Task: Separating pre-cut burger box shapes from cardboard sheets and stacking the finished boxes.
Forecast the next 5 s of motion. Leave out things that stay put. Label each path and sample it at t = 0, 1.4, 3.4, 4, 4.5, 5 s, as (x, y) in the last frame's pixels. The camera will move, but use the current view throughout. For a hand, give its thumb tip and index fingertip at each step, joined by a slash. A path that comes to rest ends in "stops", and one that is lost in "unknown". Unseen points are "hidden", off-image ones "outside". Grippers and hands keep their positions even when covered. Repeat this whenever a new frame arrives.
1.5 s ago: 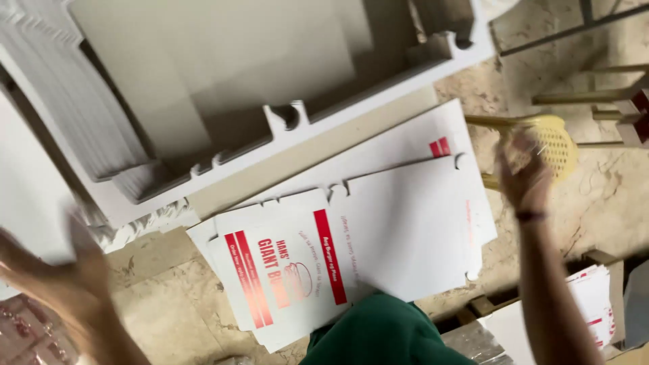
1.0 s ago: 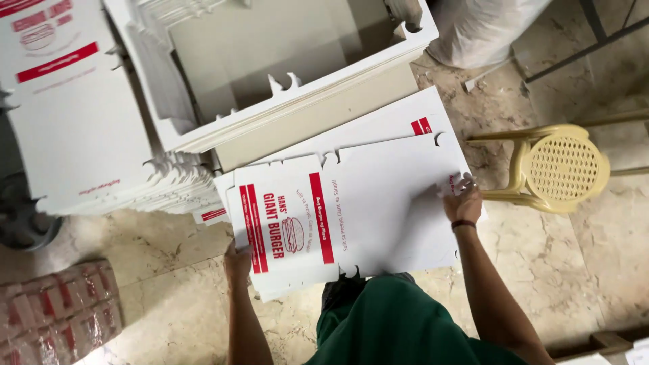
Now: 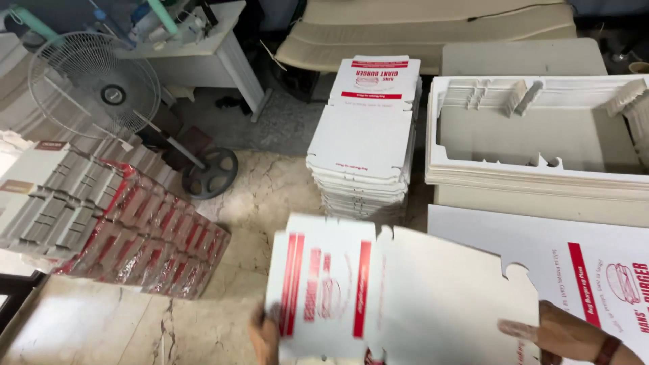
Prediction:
bunch of die-cut burger box blanks: (403, 297) (374, 129) stops
bunch of pre-cut printed burger box sheets: (563, 259) (563, 259) (627, 242) (636, 239) (539, 281) (552, 282)
left hand: (276, 304)/(272, 299) (300, 321)/(289, 307) (420, 200)/(427, 195) (413, 205)/(421, 217) (431, 316)/(409, 306) outside/(646, 298)
right hand: (497, 327)/(520, 323) (361, 230)/(368, 237) outside outside outside outside

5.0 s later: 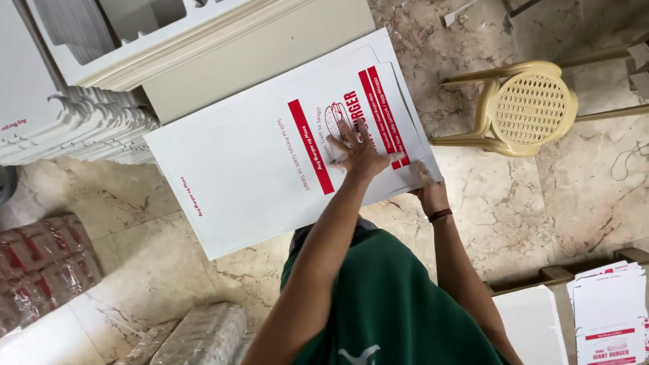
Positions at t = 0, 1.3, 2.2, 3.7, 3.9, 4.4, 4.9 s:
left hand: (396, 160)/(359, 122) (344, 128)/(346, 81) (323, 164)/(329, 126) (316, 198)/(342, 190) (301, 198)/(330, 174) (312, 190)/(332, 161) (308, 186)/(334, 156)
right hand: (419, 162)/(414, 166) (373, 56)/(400, 73) (452, 83)/(461, 111) (332, 200)/(332, 213) (329, 202)/(334, 206) (333, 195)/(330, 201) (319, 193)/(313, 215)

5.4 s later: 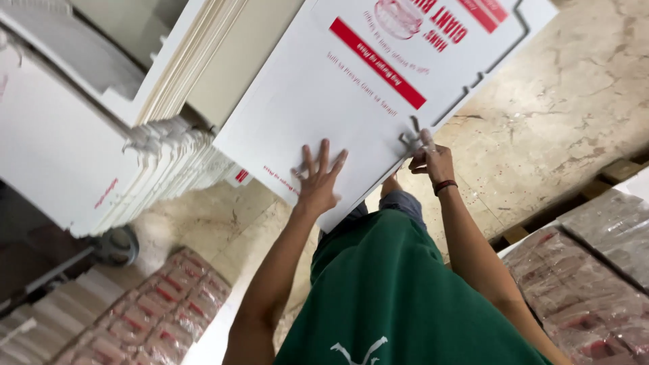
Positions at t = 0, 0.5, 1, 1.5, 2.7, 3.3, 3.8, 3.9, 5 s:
bunch of pre-cut printed burger box sheets: (363, 86) (339, 107) (332, 121) (326, 114) (367, 111) (366, 147) (385, 132) (390, 134) (327, 79)
left hand: (338, 197)/(345, 150) (317, 211)/(322, 169) (309, 201)/(321, 165) (297, 195)/(319, 155) (272, 194)/(267, 181) (441, 242)/(442, 234) (340, 191)/(341, 187) (354, 193)/(357, 191) (467, 42)/outside
right hand: (421, 129)/(414, 157) (317, 223)/(322, 225) (318, 216)/(325, 224) (313, 211)/(314, 213) (393, 218)/(394, 219) (485, 221)/(481, 201) (519, 192)/(520, 178) (541, 165)/(542, 152) (489, 17)/(499, 12)

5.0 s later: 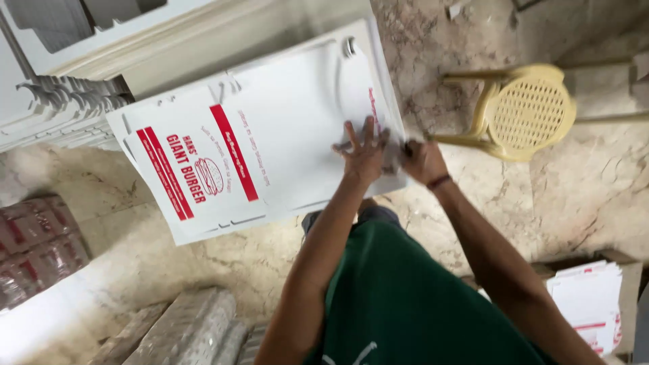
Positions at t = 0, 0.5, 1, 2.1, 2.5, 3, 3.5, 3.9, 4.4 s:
bunch of pre-cut printed burger box sheets: (264, 137) (276, 135) (283, 141) (275, 140) (283, 144) (276, 147) (289, 149) (291, 152) (279, 152)
left hand: (377, 170)/(386, 138) (386, 172)/(394, 132) (392, 167)/(396, 125) (332, 181)/(338, 155) (277, 206)/(291, 170) (276, 200)/(292, 164) (185, 201)/(145, 189) (188, 214)/(203, 210) (177, 216)/(194, 203)
right hand: (398, 161)/(406, 161) (401, 170)/(396, 182) (410, 163)/(408, 189) (396, 181)/(383, 194) (299, 214)/(302, 204) (284, 217)/(285, 233) (298, 210)/(299, 235) (306, 220)/(309, 222) (413, 170)/(432, 164)

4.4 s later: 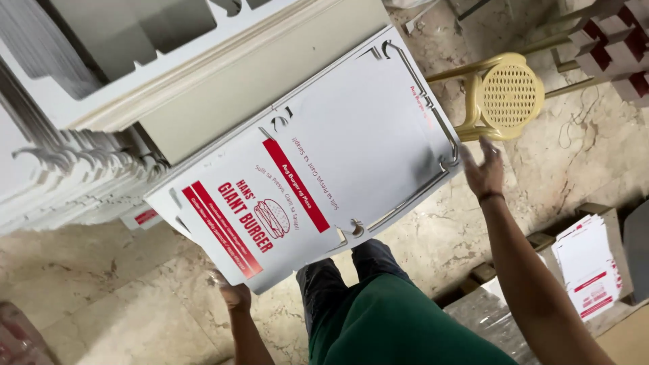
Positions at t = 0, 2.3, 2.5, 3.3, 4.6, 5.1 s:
bunch of pre-cut printed burger box sheets: (316, 167) (328, 155) (328, 155) (328, 155) (342, 183) (145, 325)
white cardboard offcut frame: hidden (309, 5) outside outside outside outside
left hand: (215, 267)/(226, 249) outside outside (140, 109)/(97, 42) (238, 297)/(237, 279) outside

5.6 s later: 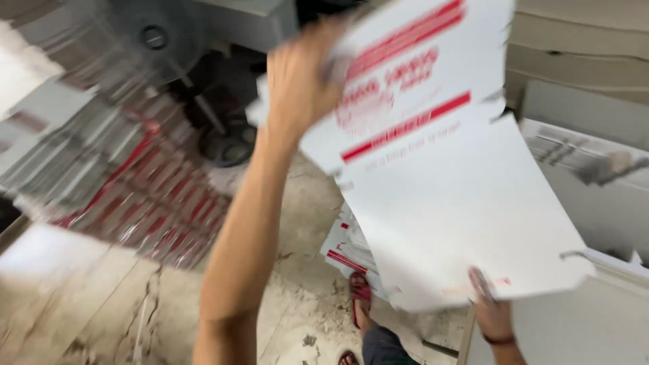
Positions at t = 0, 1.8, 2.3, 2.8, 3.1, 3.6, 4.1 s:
left hand: (345, 63)/(350, 30) (152, 325)/(149, 319) unknown

